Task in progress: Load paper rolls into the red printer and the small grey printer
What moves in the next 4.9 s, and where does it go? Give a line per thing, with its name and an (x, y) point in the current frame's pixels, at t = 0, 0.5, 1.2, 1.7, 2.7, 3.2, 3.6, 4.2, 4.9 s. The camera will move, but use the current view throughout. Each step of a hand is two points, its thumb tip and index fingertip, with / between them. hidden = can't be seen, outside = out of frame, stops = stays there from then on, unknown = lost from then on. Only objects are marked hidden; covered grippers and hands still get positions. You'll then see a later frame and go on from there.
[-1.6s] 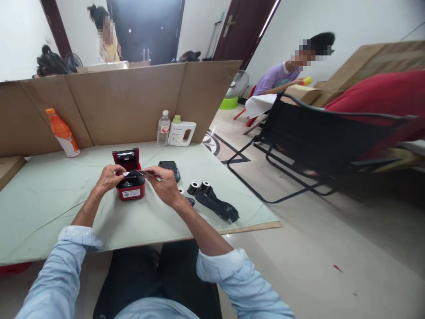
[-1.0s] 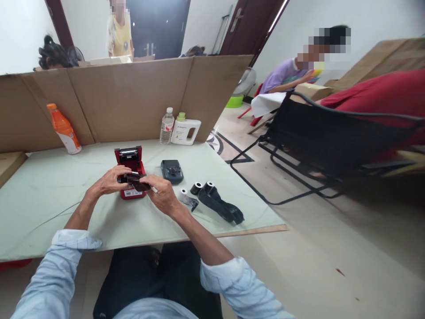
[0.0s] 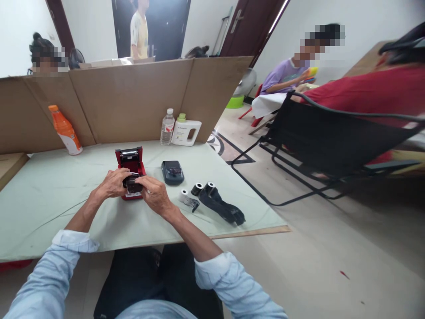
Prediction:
black paper roll: (133, 183) (134, 183) (134, 183) (135, 184) (132, 172) (134, 176) (133, 179) (133, 181) (133, 185)
left hand: (130, 188)/(135, 178) (125, 176)/(130, 178) (132, 174)/(132, 176) (130, 176)/(134, 175) (128, 176)/(126, 176) (128, 173)/(130, 175) (126, 175)/(132, 175) (125, 176)/(132, 179) (126, 189)/(133, 178)
right hand: (143, 187)/(132, 185) (143, 183)/(133, 182) (143, 183)/(133, 182) (144, 183)/(133, 181) (140, 170)/(131, 168) (141, 174)/(133, 171) (142, 177)/(133, 174) (141, 179)/(133, 177) (140, 188)/(131, 184)

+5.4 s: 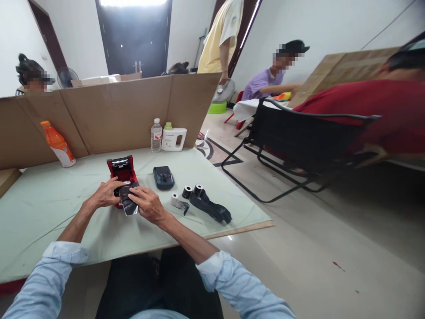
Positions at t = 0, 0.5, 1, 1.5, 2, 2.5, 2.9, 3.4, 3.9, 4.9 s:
left hand: (121, 198)/(127, 187) (123, 201)/(127, 188) (111, 176)/(107, 160) (115, 184)/(112, 168) (118, 200)/(115, 178) (118, 200)/(115, 182) (118, 201)/(115, 182) (118, 201)/(116, 184) (118, 201)/(116, 183) (121, 203)/(116, 182)
right hand: (136, 201)/(126, 197) (136, 202)/(126, 198) (138, 203)/(126, 199) (139, 204)/(127, 199) (138, 204)/(128, 200) (140, 203)/(129, 193) (136, 198)/(130, 181) (136, 198)/(130, 182) (136, 198)/(130, 180) (134, 201)/(134, 185)

